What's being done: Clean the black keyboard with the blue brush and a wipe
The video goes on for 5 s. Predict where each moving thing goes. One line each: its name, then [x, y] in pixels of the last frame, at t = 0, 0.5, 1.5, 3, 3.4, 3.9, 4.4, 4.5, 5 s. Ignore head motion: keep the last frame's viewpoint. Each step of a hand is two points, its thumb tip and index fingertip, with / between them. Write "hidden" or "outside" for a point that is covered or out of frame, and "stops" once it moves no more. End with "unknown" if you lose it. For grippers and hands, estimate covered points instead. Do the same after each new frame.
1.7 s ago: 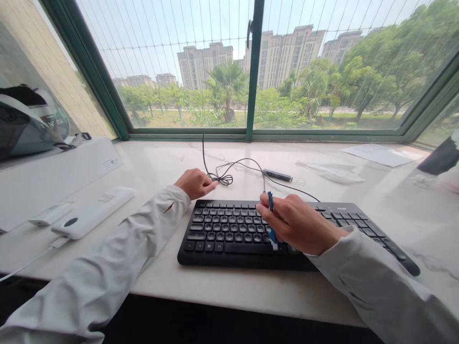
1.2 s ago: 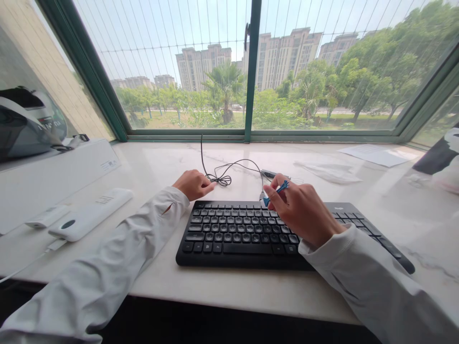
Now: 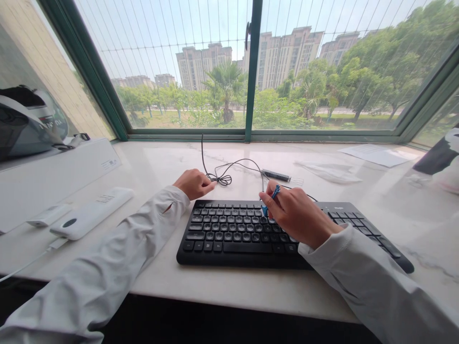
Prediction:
blue cleaning brush: [270, 202] [273, 200] [273, 205] [274, 212] [274, 213] [274, 214] [274, 215] [277, 209] [276, 195]
right hand: [264, 195]/[267, 202] [265, 194]/[267, 198] [264, 198]/[262, 200] [269, 205]/[261, 205] [271, 207]/[260, 206] [274, 209]/[259, 205] [274, 209]/[262, 206] [273, 203]/[265, 202] [270, 189]/[271, 196]

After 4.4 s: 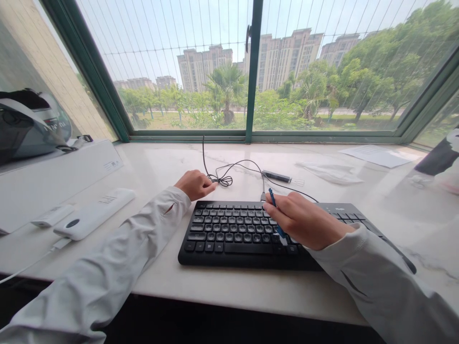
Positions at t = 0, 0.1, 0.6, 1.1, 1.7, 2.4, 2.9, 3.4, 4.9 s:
blue cleaning brush: [276, 215] [279, 209] [278, 195] [278, 197] [280, 198] [280, 202] [280, 206] [281, 209] [286, 214]
right hand: [276, 209]/[264, 206] [275, 203]/[266, 202] [271, 189]/[273, 196] [271, 192]/[272, 197] [274, 192]/[273, 194] [276, 198]/[273, 198] [279, 202]/[271, 200] [282, 203]/[272, 202] [289, 208]/[279, 209]

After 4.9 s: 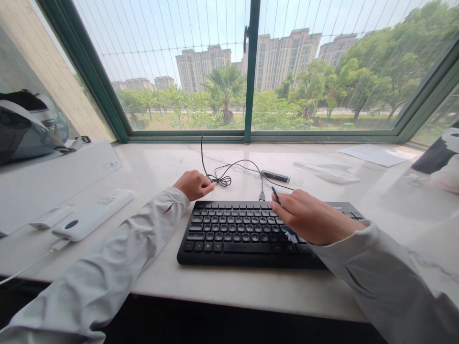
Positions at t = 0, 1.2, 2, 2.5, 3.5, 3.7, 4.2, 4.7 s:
blue cleaning brush: [283, 213] [282, 191] [284, 194] [286, 200] [300, 204] [301, 209] [300, 211] [305, 216]
right hand: [286, 207]/[276, 208] [275, 188]/[277, 197] [276, 194]/[282, 201] [280, 196]/[289, 206] [291, 202]/[300, 210] [291, 205]/[301, 213] [291, 210]/[299, 219] [292, 211]/[304, 219]

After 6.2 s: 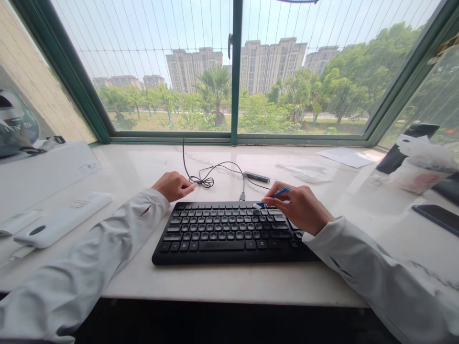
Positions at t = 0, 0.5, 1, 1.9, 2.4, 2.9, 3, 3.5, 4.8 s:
blue cleaning brush: [272, 198] [275, 197] [274, 206] [278, 206] [281, 208] [282, 209] [284, 208] [295, 204] [281, 201]
right hand: [262, 198]/[269, 202] [264, 198]/[271, 203] [265, 203]/[274, 208] [269, 203]/[278, 209] [268, 207]/[280, 215] [269, 210]/[281, 217] [273, 212]/[285, 218] [283, 203]/[294, 209] [271, 202]/[280, 208]

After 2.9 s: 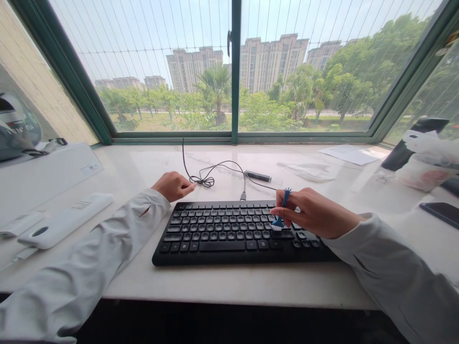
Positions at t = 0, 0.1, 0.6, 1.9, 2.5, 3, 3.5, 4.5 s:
blue cleaning brush: [283, 208] [285, 208] [296, 203] [282, 201] [285, 202] [294, 204] [301, 186] [309, 194]
right hand: [270, 210]/[282, 217] [273, 212]/[286, 217] [284, 203]/[296, 209] [271, 201]/[281, 207] [272, 201]/[285, 207] [281, 205]/[294, 209] [288, 186]/[297, 194] [297, 196]/[308, 201]

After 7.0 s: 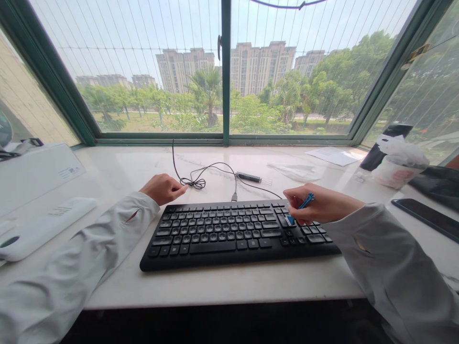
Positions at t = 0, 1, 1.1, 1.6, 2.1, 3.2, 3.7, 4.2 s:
blue cleaning brush: [300, 208] [301, 204] [302, 203] [317, 203] [331, 191] [316, 204] [322, 210] [317, 208]
right hand: [292, 214]/[300, 209] [289, 214]/[303, 209] [290, 216]/[304, 210] [305, 215]/[318, 210] [312, 197]/[327, 199] [299, 210]/[316, 205] [306, 219]/[324, 216] [305, 219]/[319, 213]

